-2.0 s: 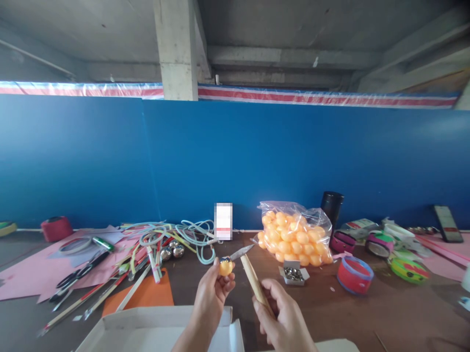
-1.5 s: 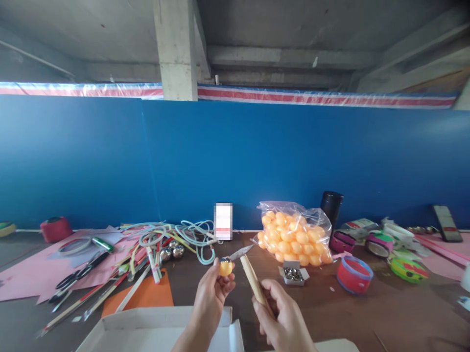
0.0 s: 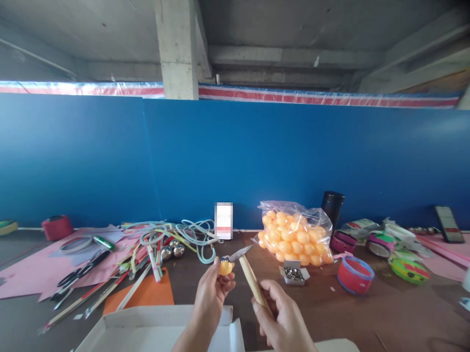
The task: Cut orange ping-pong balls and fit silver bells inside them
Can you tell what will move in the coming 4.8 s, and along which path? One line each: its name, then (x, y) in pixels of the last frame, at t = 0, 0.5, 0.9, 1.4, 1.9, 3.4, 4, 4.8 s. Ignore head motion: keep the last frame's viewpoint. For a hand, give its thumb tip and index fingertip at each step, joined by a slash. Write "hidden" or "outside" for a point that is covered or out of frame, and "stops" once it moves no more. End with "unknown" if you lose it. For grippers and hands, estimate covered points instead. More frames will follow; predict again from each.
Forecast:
small wooden-handled hammer: (252, 282) (253, 281) (253, 281) (255, 278) (252, 282) (256, 289) (255, 293) (253, 297)
right hand: (255, 298)/(256, 297) (255, 298)/(257, 297) (255, 298)/(257, 296) (256, 296)/(258, 294) (254, 298)/(255, 296) (258, 300)/(255, 297) (258, 305)/(254, 302) (259, 308)/(256, 306)

